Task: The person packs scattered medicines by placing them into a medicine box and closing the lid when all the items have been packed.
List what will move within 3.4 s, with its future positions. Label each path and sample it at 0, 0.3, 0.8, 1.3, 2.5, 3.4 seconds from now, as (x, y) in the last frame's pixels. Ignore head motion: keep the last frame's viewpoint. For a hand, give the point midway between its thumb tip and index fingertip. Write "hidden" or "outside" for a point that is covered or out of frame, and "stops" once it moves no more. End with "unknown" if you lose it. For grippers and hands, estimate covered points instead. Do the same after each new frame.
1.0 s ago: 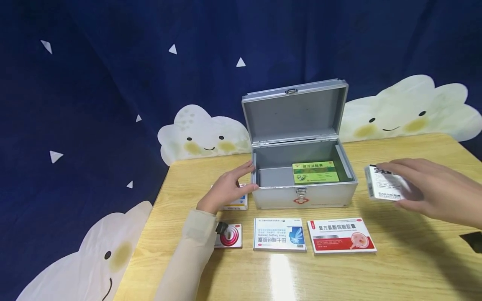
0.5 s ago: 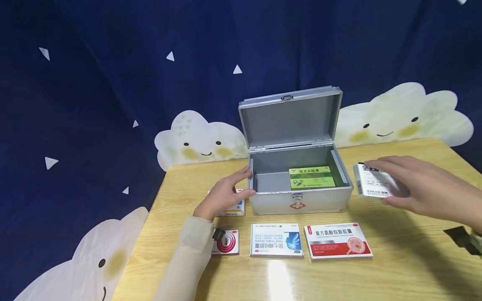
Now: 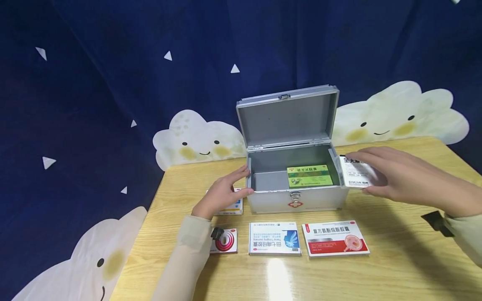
white and green medicine box: (361, 173) (353, 173) (343, 171) (328, 161) (323, 154) (312, 152)
right hand: (356, 175) (350, 174) (340, 172) (327, 163) (319, 156) (309, 153)

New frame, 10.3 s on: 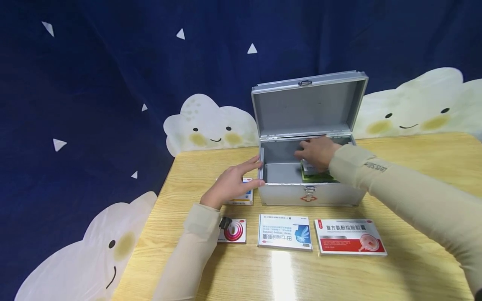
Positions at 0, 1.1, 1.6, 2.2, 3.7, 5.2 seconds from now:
right hand: (311, 162) (312, 155) (316, 147) (321, 147) (349, 177) (342, 227)

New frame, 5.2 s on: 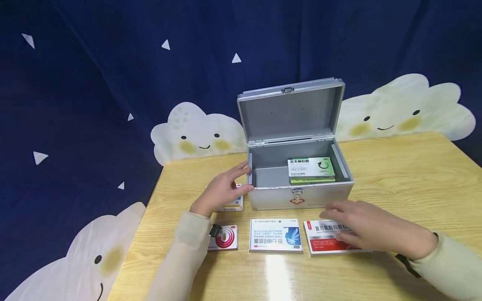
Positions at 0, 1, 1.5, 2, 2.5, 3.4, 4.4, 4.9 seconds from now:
red and white flat medicine box: (337, 236) (337, 236) (334, 236) (335, 236) (334, 236) (341, 226) (344, 209) (343, 205)
right hand: (329, 226) (321, 240) (320, 241) (320, 241) (321, 239) (328, 230) (330, 214) (327, 210)

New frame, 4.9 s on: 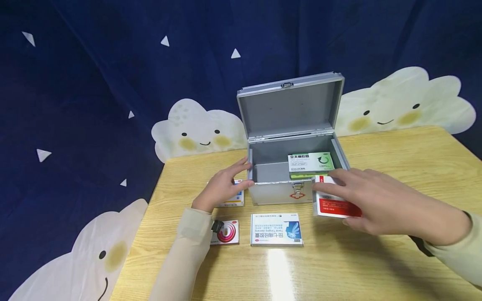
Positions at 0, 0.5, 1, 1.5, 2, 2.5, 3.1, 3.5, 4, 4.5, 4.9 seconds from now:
red and white flat medicine box: (343, 198) (340, 190) (340, 183) (339, 175) (335, 171) (329, 165) (323, 160) (321, 156) (314, 152) (309, 151) (307, 150)
right hand: (327, 204) (326, 196) (325, 189) (324, 180) (323, 175) (316, 169) (312, 164) (310, 160) (304, 156) (299, 155) (298, 154)

